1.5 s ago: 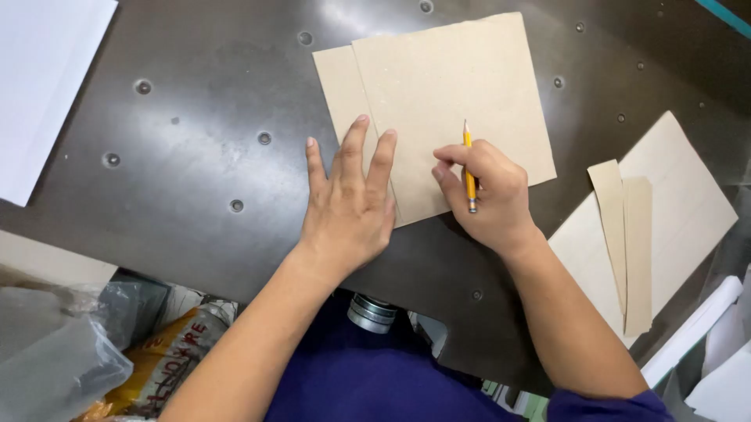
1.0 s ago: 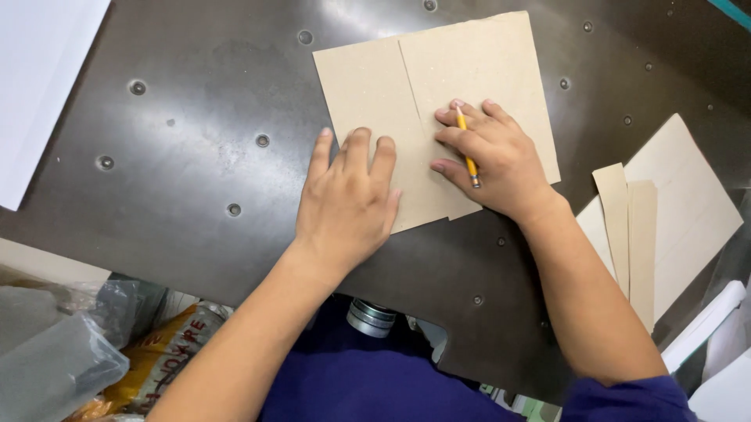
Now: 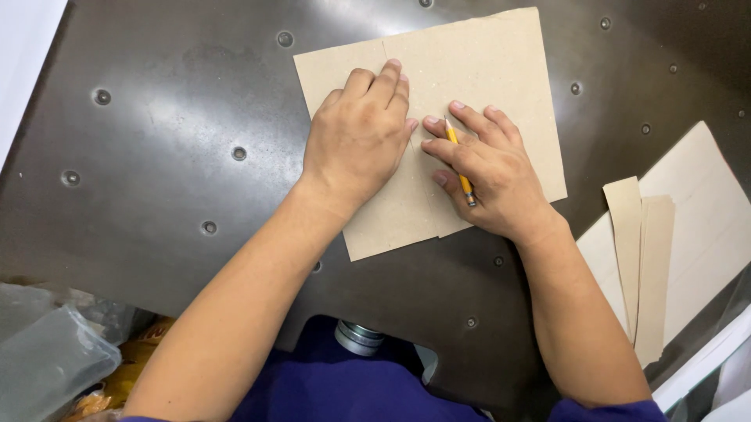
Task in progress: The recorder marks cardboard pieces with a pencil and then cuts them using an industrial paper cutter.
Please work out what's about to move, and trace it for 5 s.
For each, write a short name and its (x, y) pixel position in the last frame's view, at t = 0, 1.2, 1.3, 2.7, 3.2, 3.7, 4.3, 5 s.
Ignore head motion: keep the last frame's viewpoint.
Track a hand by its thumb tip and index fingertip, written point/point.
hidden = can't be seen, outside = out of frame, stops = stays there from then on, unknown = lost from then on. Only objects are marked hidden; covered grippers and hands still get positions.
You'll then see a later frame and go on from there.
left hand: (411, 126)/(403, 79) (411, 115)/(406, 67) (412, 115)/(406, 67) (420, 186)/(399, 66) (419, 185)/(398, 64) (423, 183)/(401, 67) (421, 184)/(396, 66) (422, 167)/(408, 69)
right hand: (436, 173)/(429, 146) (437, 174)/(429, 144) (437, 175)/(429, 145) (429, 211)/(433, 149) stops

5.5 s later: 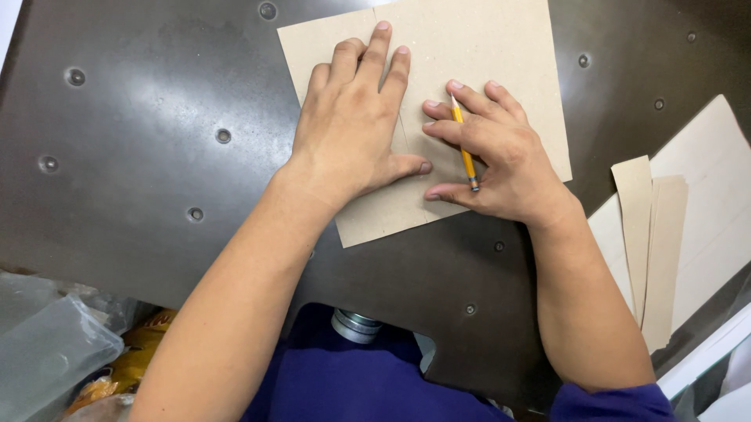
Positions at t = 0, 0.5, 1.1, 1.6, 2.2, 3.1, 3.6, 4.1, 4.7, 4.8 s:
yellow pencil: (464, 143) (465, 144) (508, 129) outside outside (507, 188) (497, 220) (497, 220) (503, 207) (476, 193)
narrow brown cardboard strip: (420, 111) (422, 112) (415, 112) (410, 125) (406, 127) (404, 122) (406, 126) (408, 126) (423, 133) (429, 127)
left hand: (419, 169)/(400, 50) (420, 172)/(401, 50) (419, 190)/(391, 44) (406, 205)/(396, 48) (407, 206)/(400, 51) (404, 200)/(404, 45) (408, 209)/(406, 49) (410, 207)/(408, 49) (427, 209)/(434, 45) (430, 207)/(426, 42)
right hand: (426, 198)/(429, 130) (428, 197)/(430, 131) (478, 127)/(474, 79) outside outside (468, 180)/(469, 184) (459, 203)/(472, 215) (455, 205)/(474, 219) (477, 198)/(469, 181) (451, 193)/(447, 170)

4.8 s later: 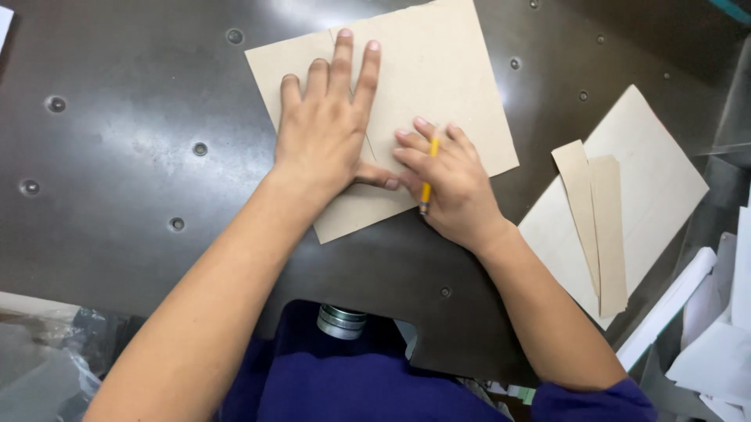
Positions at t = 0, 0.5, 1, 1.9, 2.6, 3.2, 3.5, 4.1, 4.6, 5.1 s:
yellow pencil: (429, 171) (466, 150) (458, 151) stops
narrow brown cardboard strip: (381, 117) (427, 100) (417, 104) (414, 104) stops
left hand: (392, 192)/(369, 42) (397, 165)/(365, 74) (382, 108)/(381, 58) (395, 113)/(378, 57) (394, 115)/(383, 56) (380, 105)/(380, 53) (381, 107)/(379, 52) (402, 112)/(378, 49) (408, 129)/(376, 48) (407, 132)/(376, 48)
right hand: (408, 176)/(400, 152) (443, 158)/(437, 135) (437, 157)/(428, 136) (436, 161)/(425, 138) (435, 159)/(425, 137) (432, 162)/(424, 137) (430, 162)/(422, 137) (427, 162)/(421, 136) (427, 171)/(424, 132) (421, 177)/(423, 134)

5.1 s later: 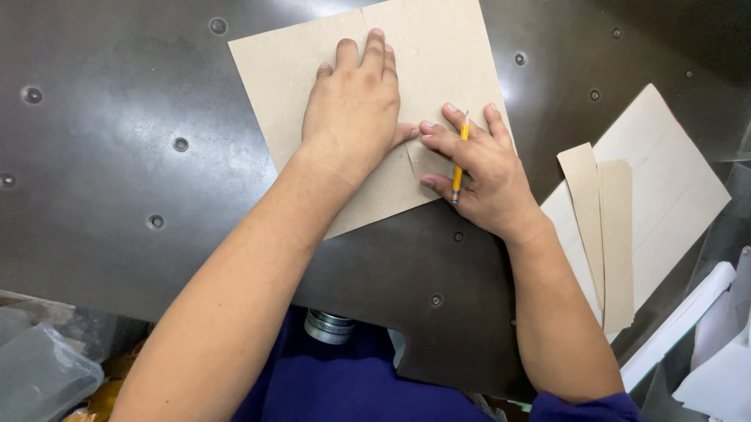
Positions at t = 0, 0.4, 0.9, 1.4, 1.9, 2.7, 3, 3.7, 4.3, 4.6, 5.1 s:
left hand: (411, 134)/(383, 46) (406, 138)/(382, 49) (406, 137)/(382, 50) (407, 138)/(398, 54) (410, 142)/(403, 76) (408, 141)/(400, 75) (410, 140)/(398, 78) (409, 142)/(396, 76) (409, 141)/(397, 73) (411, 147)/(396, 70) (413, 143)/(393, 64)

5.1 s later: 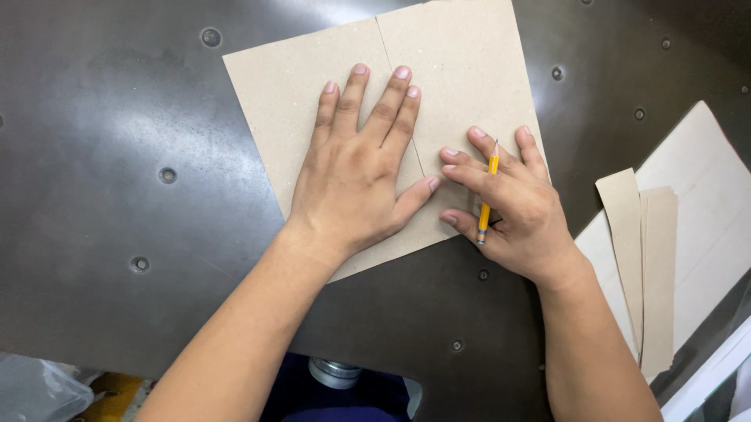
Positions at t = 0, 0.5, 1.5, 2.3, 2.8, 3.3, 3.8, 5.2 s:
yellow pencil: (488, 192) (490, 191) (489, 191) (491, 24) (468, 6) (470, 12) (541, 121) (518, 216)
narrow brown cardboard strip: (432, 123) (432, 124) (432, 124) (430, 134) (424, 135) (429, 137) (424, 136) (430, 121)
left hand: (433, 181)/(413, 90) (433, 168)/(411, 87) (435, 172)/(408, 77) (436, 210)/(413, 84) (431, 215)/(417, 59) (434, 218)/(421, 66) (434, 215)/(419, 64) (448, 211)/(418, 58)
right hand: (441, 215)/(448, 171) (441, 216)/(450, 169) (443, 214)/(450, 169) (453, 12)/(459, 22) outside/(441, 8) outside/(442, 10) (498, 108)/(498, 118) (476, 201)/(489, 217)

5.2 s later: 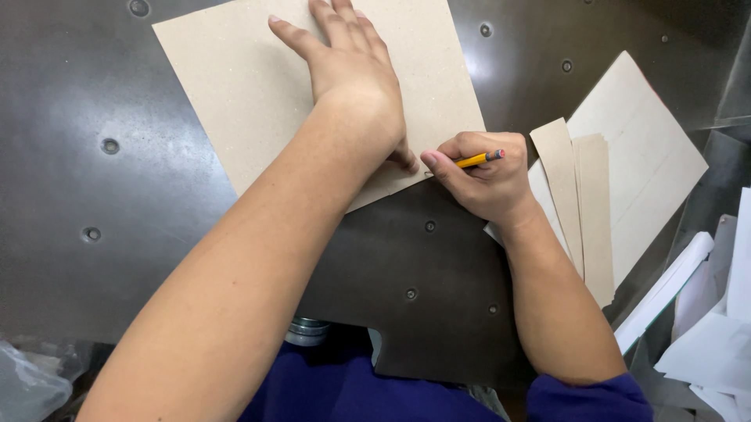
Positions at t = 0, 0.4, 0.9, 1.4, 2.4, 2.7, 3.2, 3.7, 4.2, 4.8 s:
yellow pencil: (467, 162) (493, 93) outside outside (432, 176) (460, 168) (463, 155) (466, 150) (469, 149) (472, 147)
narrow brown cardboard strip: (378, 77) (384, 80) (381, 79) (382, 83) (397, 118) (434, 122) (429, 95) (435, 88) (429, 89) (428, 85)
left hand: (404, 167)/(361, 15) (391, 107)/(374, 8) (388, 109)/(371, 13) (389, 110)/(374, 15) (390, 118)/(360, 40) (385, 122)/(386, 53) (406, 85)/(402, 19) (408, 74)/(391, 1) (406, 78)/(389, 2) (405, 77)/(384, 2)
right hand: (428, 151)/(441, 167) (452, 83)/(452, 92) outside outside (411, 179)/(410, 143) (435, 170)/(437, 137) (436, 157)/(439, 117) (438, 154)/(439, 110) (440, 153)/(436, 110) (447, 145)/(439, 105)

